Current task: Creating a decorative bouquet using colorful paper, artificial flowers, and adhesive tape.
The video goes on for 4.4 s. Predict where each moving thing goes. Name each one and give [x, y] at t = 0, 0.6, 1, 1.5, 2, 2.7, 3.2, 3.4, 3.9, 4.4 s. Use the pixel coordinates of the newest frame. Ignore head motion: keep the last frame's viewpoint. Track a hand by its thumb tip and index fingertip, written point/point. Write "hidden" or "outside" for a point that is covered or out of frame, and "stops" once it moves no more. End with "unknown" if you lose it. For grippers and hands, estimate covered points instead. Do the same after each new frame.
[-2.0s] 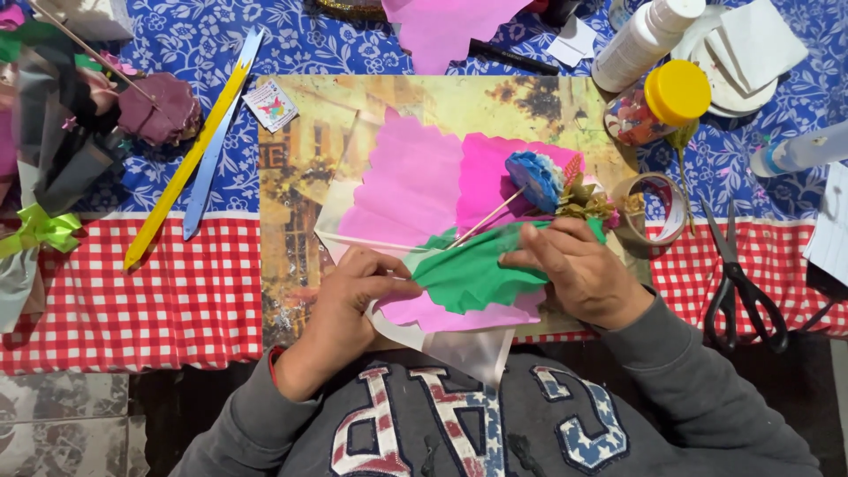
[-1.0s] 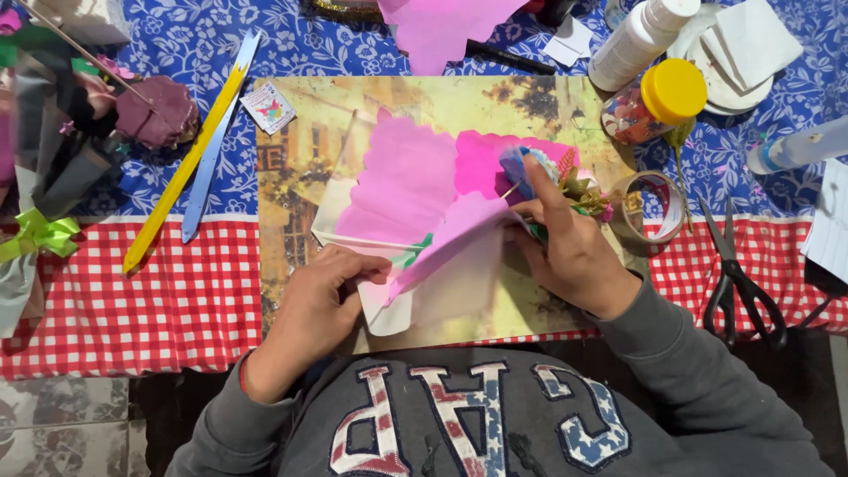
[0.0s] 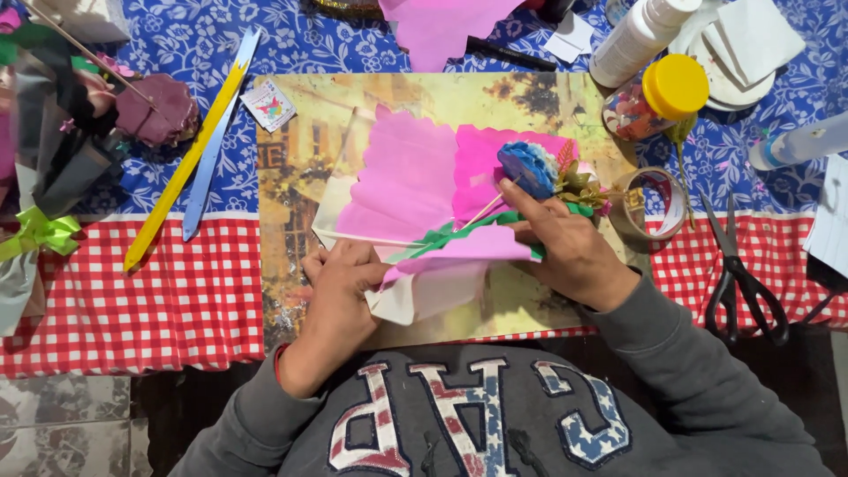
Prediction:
left hand: [395, 290]/[407, 277] [397, 276]/[397, 271] [388, 277]/[392, 262] [355, 278]/[373, 256] [368, 288]/[389, 269] [386, 298]/[389, 270] [397, 280]/[393, 268] [400, 279]/[391, 270] stops
right hand: [516, 259]/[506, 183] [502, 226]/[516, 153] [490, 219]/[500, 134] [509, 219]/[490, 149] [527, 228]/[480, 179] [519, 225]/[482, 167] [519, 237]/[488, 157] [514, 238]/[490, 161] [515, 237]/[501, 168] [448, 299]/[454, 254]

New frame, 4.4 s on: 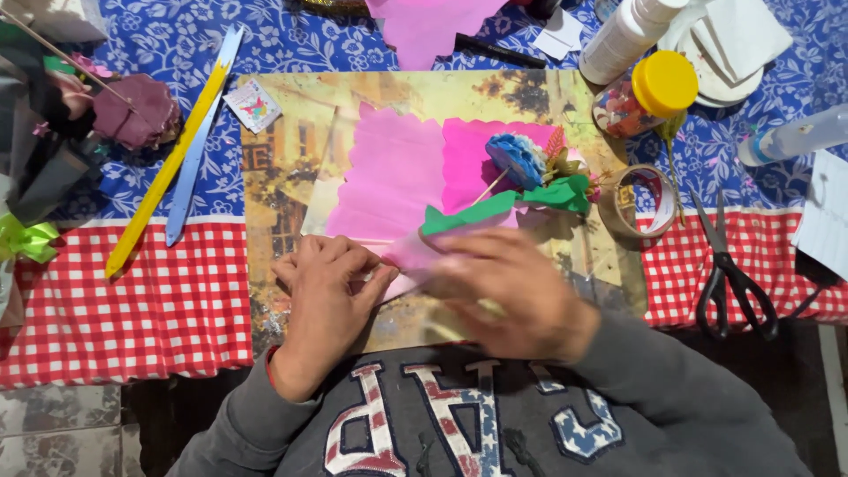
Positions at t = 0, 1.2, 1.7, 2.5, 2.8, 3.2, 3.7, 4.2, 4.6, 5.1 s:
left hand: [395, 275]/[381, 269] [375, 281]/[361, 275] [413, 294]/[411, 272] [411, 293]/[419, 269] [413, 293]/[418, 265] [415, 287]/[415, 257] [410, 290]/[416, 261] [417, 283]/[417, 229] [411, 282]/[417, 228] [405, 290]/[414, 235]
right hand: [440, 299]/[444, 254] [433, 236]/[420, 171] [430, 237]/[419, 176] [449, 276]/[438, 278] [449, 275]/[432, 277] [460, 278]/[440, 271] [444, 262]/[414, 252] [452, 264]/[422, 258] [453, 266]/[426, 261] [469, 265]/[422, 277]

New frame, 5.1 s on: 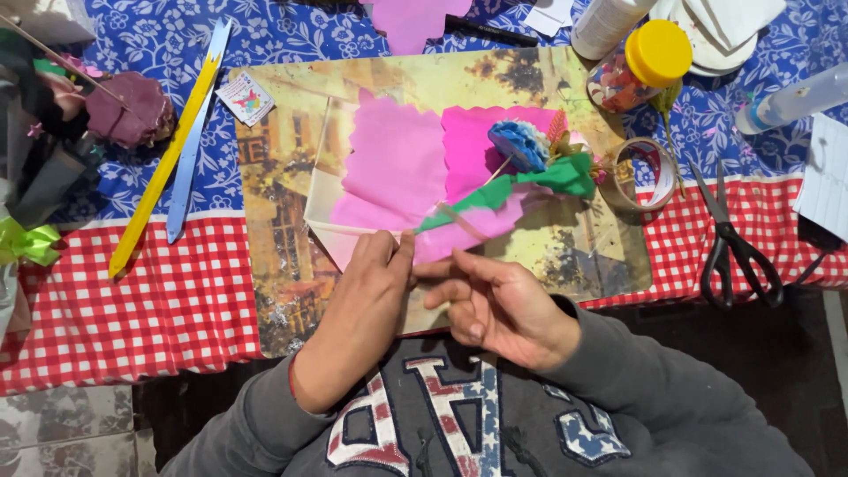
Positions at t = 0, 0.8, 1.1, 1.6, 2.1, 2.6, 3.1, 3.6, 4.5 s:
flower bouquet in pink and green paper: [441, 187] [442, 185] [443, 187] [443, 186] [445, 189] [444, 189] [446, 189] [470, 190] [479, 183]
left hand: [402, 285]/[409, 229] [409, 285]/[410, 234] [407, 286]/[407, 235] [387, 267]/[376, 234] [368, 277]/[355, 240] [317, 236]/[301, 237] [354, 236]/[335, 221] [380, 258]/[384, 247] [400, 276]/[401, 250]
right hand: [465, 256]/[418, 271] [429, 340]/[418, 260] [427, 336]/[417, 260] [421, 321]/[415, 255] [422, 302]/[407, 256] [423, 308]/[406, 255] [423, 309]/[408, 256] [419, 309]/[410, 259] [430, 298]/[417, 262]

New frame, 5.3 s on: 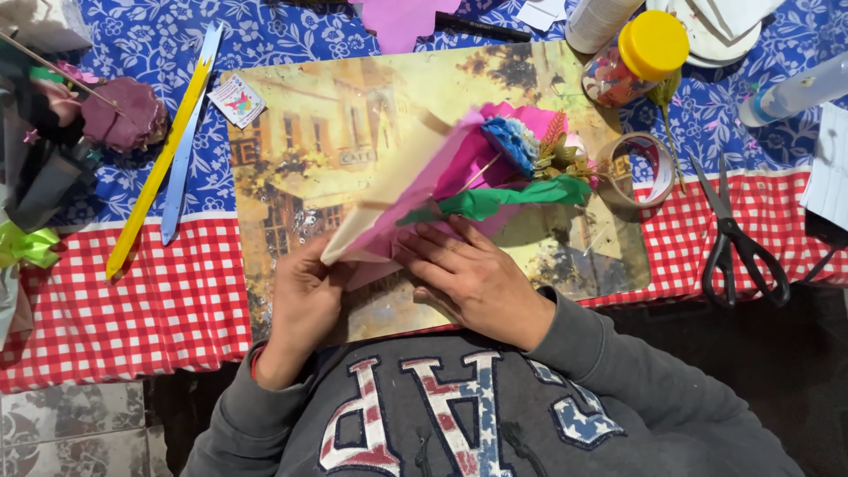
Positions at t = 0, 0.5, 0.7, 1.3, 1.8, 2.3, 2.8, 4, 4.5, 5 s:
flower bouquet in pink and green paper: [458, 183] [456, 185] [453, 183] [445, 182] [471, 192] [478, 208] [479, 213] [482, 210] [471, 191] [476, 194]
left hand: [355, 259]/[361, 226] [331, 261]/[343, 220] [361, 250]/[357, 213] [371, 248]/[358, 231] [355, 272]/[380, 242] [371, 290]/[401, 252] [369, 301]/[405, 258] [388, 293]/[408, 262] [410, 268]/[396, 252] [422, 284]/[422, 241]
right hand: [416, 295]/[399, 250] [409, 293]/[380, 247] [423, 287]/[383, 251] [414, 290]/[383, 245] [424, 294]/[400, 248] [444, 294]/[428, 273] [452, 291]/[434, 268] [450, 286]/[429, 250] [437, 290]/[420, 266] [458, 286]/[439, 267]

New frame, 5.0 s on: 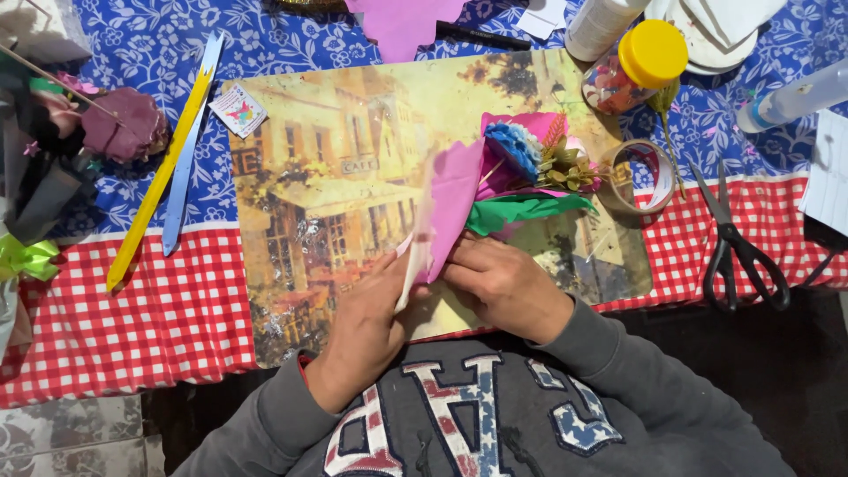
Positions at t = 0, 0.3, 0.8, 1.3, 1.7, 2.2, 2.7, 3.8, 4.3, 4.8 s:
flower bouquet in pink and green paper: [476, 196] [481, 198] [490, 208] [490, 207] [488, 213] [483, 205] [475, 206] [472, 202] [471, 203] [478, 206]
left hand: [423, 287]/[423, 244] [402, 307]/[439, 253] [389, 319]/[445, 268] [412, 308]/[441, 269] [400, 311]/[441, 269] [408, 298]/[429, 268] [400, 294]/[403, 255] [405, 279]/[383, 281] [391, 280]/[378, 266] [389, 286]/[395, 270]
right hand: [459, 289]/[440, 270] [470, 279]/[452, 261] [480, 262]/[476, 232] [514, 231]/[524, 194] [522, 208]/[478, 196] [542, 219]/[511, 208] [513, 207]/[507, 200] [496, 182]/[492, 169] [507, 171]/[490, 163] [511, 168]/[487, 169]

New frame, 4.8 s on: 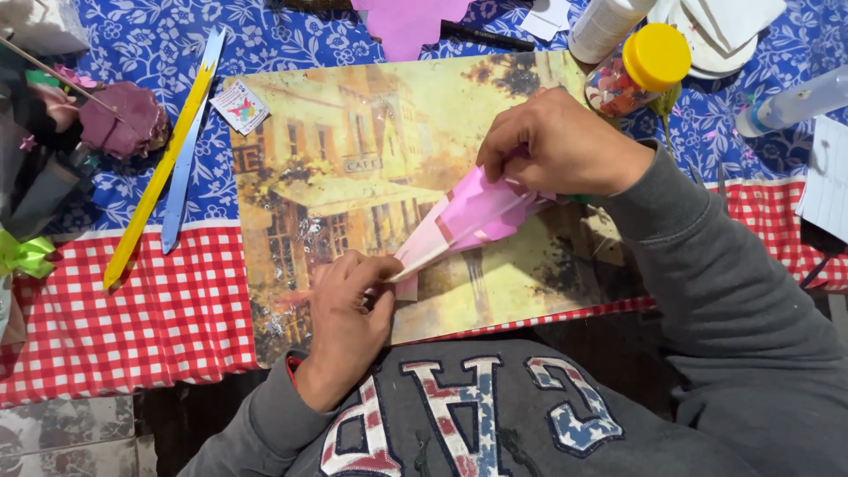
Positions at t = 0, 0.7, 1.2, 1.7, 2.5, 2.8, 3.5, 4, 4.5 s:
flower bouquet in pink and green paper: [480, 205] [478, 206] [481, 203] [488, 198] [497, 195] [490, 197] [512, 209] [502, 143] [499, 151]
left hand: [389, 285]/[397, 269] [402, 276]/[391, 273] [417, 268]/[398, 268] [424, 265]/[392, 244] [424, 285]/[413, 258] [419, 310]/[426, 273] [449, 307]/[455, 247] [458, 287]/[477, 259] [444, 266]/[459, 260]
right hand: [513, 168]/[489, 168] [501, 159]/[482, 162] [501, 156]/[483, 161] [539, 146]/[512, 122] [510, 238]/[504, 200] [502, 238]/[494, 209] [465, 313]/[446, 258] [441, 273]/[440, 245] [446, 328]/[457, 240]

